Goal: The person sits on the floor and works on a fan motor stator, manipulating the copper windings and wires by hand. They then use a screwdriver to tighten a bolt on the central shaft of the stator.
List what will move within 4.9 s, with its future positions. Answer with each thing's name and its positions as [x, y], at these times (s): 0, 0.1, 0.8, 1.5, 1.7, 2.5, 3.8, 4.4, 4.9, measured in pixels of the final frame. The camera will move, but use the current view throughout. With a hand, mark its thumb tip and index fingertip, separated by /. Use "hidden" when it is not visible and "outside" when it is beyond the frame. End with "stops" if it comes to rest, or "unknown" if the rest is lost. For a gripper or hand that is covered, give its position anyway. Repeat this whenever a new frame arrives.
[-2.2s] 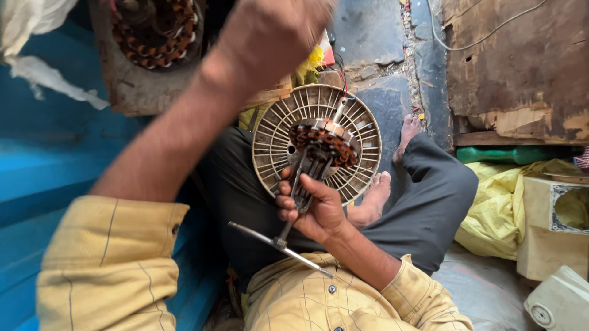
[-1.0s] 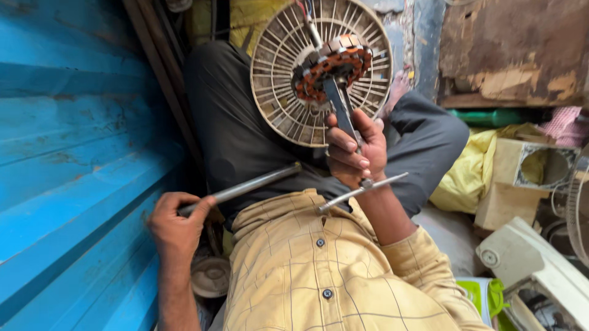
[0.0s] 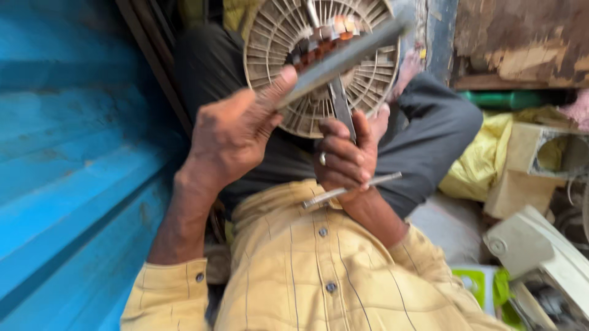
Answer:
fan motor stator with copper windings: [324, 44] [350, 54] [339, 48] [326, 46] [327, 47] [328, 42] [326, 45] stops
bearing puller with T-handle: [342, 120] [341, 117] [339, 111] [337, 109] [338, 108] [341, 105] [351, 118] [366, 114] [360, 114]
grey metal pipe: [336, 63] [310, 54] [295, 54] [255, 50] [219, 75] outside hidden hidden hidden
left hand: [286, 117]/[295, 74] [288, 121]/[294, 82] [253, 127]/[238, 88] [244, 120]/[229, 82] [216, 133]/[195, 99] outside [353, 65]/[366, 86] [348, 71]/[375, 65] [346, 65]/[374, 65]
right hand: [363, 114]/[347, 137] [362, 112]/[348, 135] [359, 110]/[345, 132] [357, 110]/[343, 132] [358, 110]/[345, 132] [359, 104]/[346, 124] [356, 179]/[382, 161] [422, 174]/[397, 149] [361, 176]/[386, 157]

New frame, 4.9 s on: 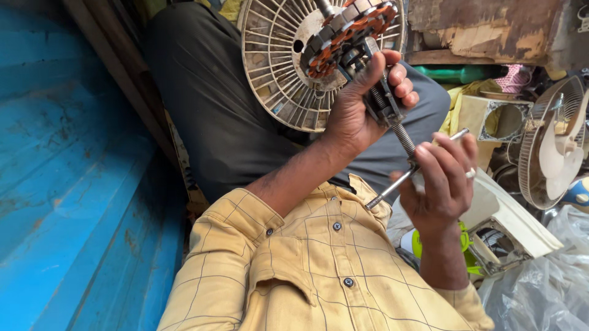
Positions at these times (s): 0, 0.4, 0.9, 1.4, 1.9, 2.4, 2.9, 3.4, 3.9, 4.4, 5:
fan motor stator with copper windings: [349, 37] [345, 38] [347, 41] [340, 49] [338, 47] [349, 43] [346, 48] [344, 37] [363, 46] [357, 108] [358, 103]
bearing puller with T-handle: [388, 109] [384, 107] [391, 109] [394, 110] [390, 111] [400, 112] [414, 126] [422, 105] [455, 120] [446, 177] [446, 157]
left hand: [370, 57]/[395, 57] [354, 62]/[404, 49] [391, 62]/[388, 82] [371, 59]/[393, 71] [382, 63]/[389, 78] [402, 51]/[405, 68] [404, 126]/[416, 106] [418, 77]/[415, 76] [452, 84]/[437, 89] [430, 155]/[427, 154] [439, 130]/[433, 132]
right hand: [394, 170]/[424, 152] [393, 166]/[411, 144] [449, 163]/[422, 149] [403, 181]/[425, 148] [398, 187]/[430, 141] [448, 176]/[432, 148] [440, 183]/[423, 149] [478, 165]/[443, 142] [554, 199]/[470, 176] [461, 236]/[494, 192] [503, 198]/[486, 176]

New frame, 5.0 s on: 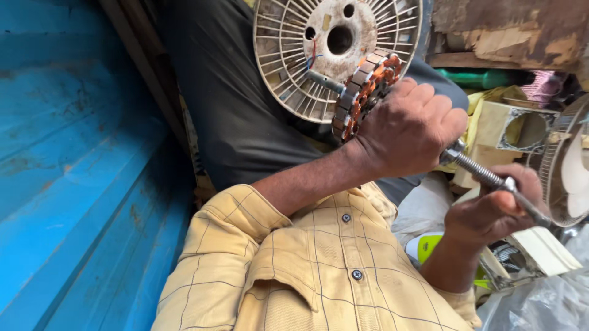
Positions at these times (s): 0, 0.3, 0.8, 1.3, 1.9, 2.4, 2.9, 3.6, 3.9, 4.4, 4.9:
fan motor stator with copper windings: [365, 94] [367, 90] [379, 20] [355, 33] [345, 28] [343, 26] [344, 24] [344, 27] [346, 31] stops
bearing puller with T-handle: [453, 154] [455, 150] [438, 108] [414, 105] [400, 87] [395, 85] [396, 82] [396, 87] [410, 101] [418, 106] [416, 103]
grey metal pipe: hidden hidden hidden outside outside [219, 94] [253, 145] [279, 80] stops
left hand: [447, 126]/[440, 127] [448, 124]/[441, 127] [431, 80]/[422, 81] [415, 76]/[406, 78] outside [268, 146]/[256, 140] [256, 184]/[242, 176] [335, 147]/[341, 108] [409, 77]/[412, 70] [427, 92]/[419, 87] [419, 85]/[408, 87]
right hand: [509, 200]/[496, 179] [519, 213]/[505, 181] [476, 154]/[442, 134] [441, 153]/[420, 118] [439, 140]/[425, 108] [419, 98]/[416, 95] [417, 99]/[416, 96] [415, 107]/[417, 98] [424, 173]/[454, 135] [464, 131]/[415, 107] [420, 141]/[463, 113]

